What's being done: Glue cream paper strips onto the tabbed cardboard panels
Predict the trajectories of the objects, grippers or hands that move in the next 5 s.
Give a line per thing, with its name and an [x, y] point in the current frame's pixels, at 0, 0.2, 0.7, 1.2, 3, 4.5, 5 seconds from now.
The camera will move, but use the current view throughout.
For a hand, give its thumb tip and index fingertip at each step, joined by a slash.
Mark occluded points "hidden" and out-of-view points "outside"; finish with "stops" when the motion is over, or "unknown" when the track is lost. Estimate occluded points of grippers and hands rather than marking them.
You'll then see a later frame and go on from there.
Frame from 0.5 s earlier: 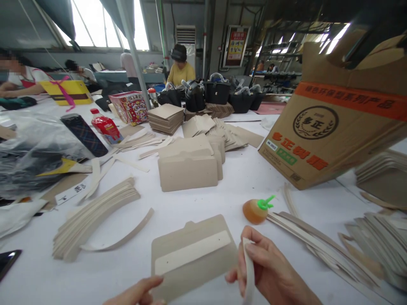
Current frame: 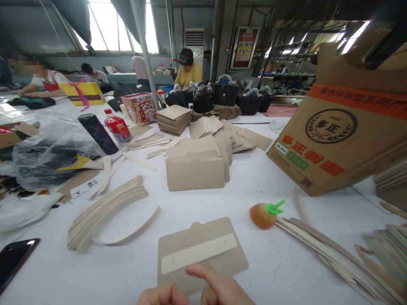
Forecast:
narrow cream paper strip: [225, 254] [216, 249] [197, 236] [198, 231] [194, 233] [195, 236] [195, 236]

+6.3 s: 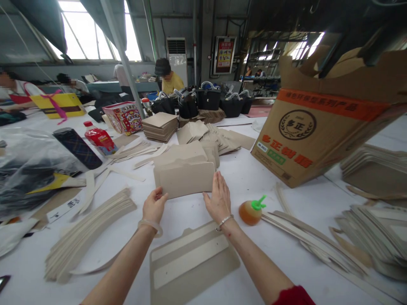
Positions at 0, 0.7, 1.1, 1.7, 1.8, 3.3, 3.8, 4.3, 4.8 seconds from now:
tabbed cardboard panel: [185, 179] [192, 179] [195, 181] [198, 190] [199, 192] [193, 262] stops
amber glue bottle with green nozzle: [251, 212] [251, 212] [251, 212] [251, 212] [251, 212] [251, 212] [251, 212] [251, 212] [275, 224]
left hand: [165, 190]/[162, 188] [168, 190]/[165, 188] [176, 192]/[179, 192] [178, 206]/[190, 201] [178, 207]/[190, 204] unknown
right hand: [207, 192]/[215, 173] [208, 191]/[219, 175] [208, 186]/[215, 174] [209, 183]/[206, 171] [211, 183]/[207, 174] [225, 232]/[232, 241] [225, 232]/[230, 241] [258, 227]/[266, 212] [279, 216]/[273, 208]

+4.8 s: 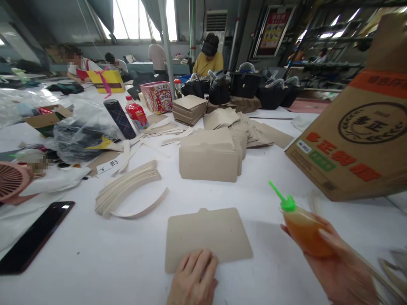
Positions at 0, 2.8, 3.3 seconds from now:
amber glue bottle with green nozzle: [307, 230] [278, 257] [225, 246]
right hand: [314, 223]/[307, 213] [271, 264]/[279, 237] [224, 252]/[231, 222]

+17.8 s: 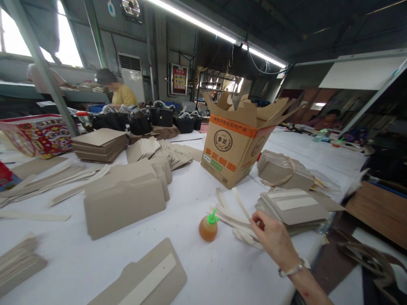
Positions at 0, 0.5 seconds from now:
narrow cream paper strip: [242, 206] [178, 299]
right hand: [253, 222]/[255, 229] [165, 297]/[185, 247]

